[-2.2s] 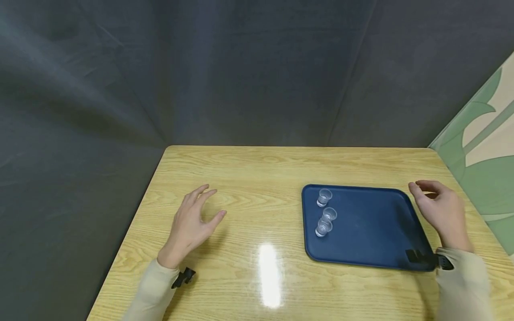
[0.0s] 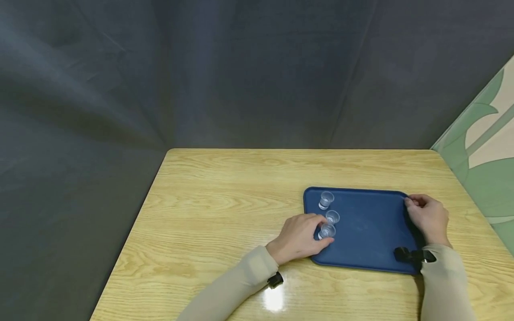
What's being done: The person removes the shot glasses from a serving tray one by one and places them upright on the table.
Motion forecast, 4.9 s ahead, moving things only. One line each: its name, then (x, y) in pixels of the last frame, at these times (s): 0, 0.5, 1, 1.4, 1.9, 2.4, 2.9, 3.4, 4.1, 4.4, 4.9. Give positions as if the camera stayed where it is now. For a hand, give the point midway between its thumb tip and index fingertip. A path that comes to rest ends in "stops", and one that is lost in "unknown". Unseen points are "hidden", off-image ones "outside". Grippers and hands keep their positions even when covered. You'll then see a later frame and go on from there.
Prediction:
clear shot glass: (327, 232) (326, 231) (311, 226) (278, 218) (232, 205) (193, 200) (186, 200) stops
left hand: (336, 232) (336, 232) (322, 228) (290, 216) (241, 203) (200, 195) (192, 195) (191, 194) (190, 192) (192, 188) (224, 188)

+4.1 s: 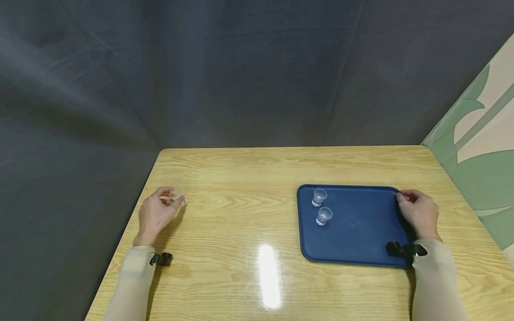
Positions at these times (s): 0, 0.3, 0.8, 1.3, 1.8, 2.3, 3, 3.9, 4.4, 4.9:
clear shot glass: (324, 216) (324, 216) (324, 216) (324, 216) (324, 216) (324, 216) (324, 216) (321, 215) (301, 210) (266, 196)
left hand: (183, 192) (185, 188) (218, 188) (276, 207) (313, 214) (329, 216) (334, 215) (330, 214) (310, 210) (275, 196)

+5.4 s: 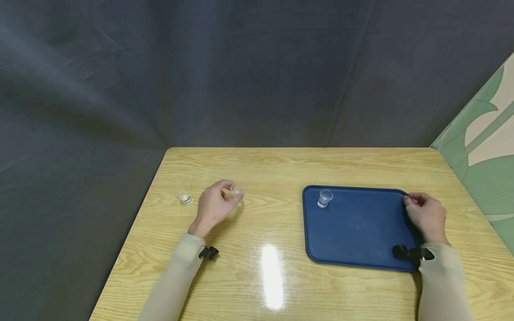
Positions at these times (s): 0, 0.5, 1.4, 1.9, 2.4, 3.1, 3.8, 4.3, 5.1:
clear shot glass: (236, 192) (207, 184) (195, 187) stops
left hand: (245, 189) (216, 182) (199, 181) (199, 179) (216, 179) (260, 195) (305, 193) (328, 196) (336, 199)

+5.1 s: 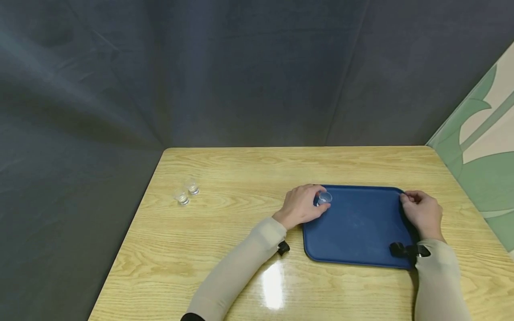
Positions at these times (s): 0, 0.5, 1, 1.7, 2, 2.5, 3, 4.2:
clear shot glass: (324, 199) (320, 200) (310, 197) (288, 197) (274, 197) (242, 198) (209, 196) (192, 196)
left hand: (334, 198) (330, 199) (320, 198) (299, 198) (283, 197) (251, 197) (218, 193) (198, 191)

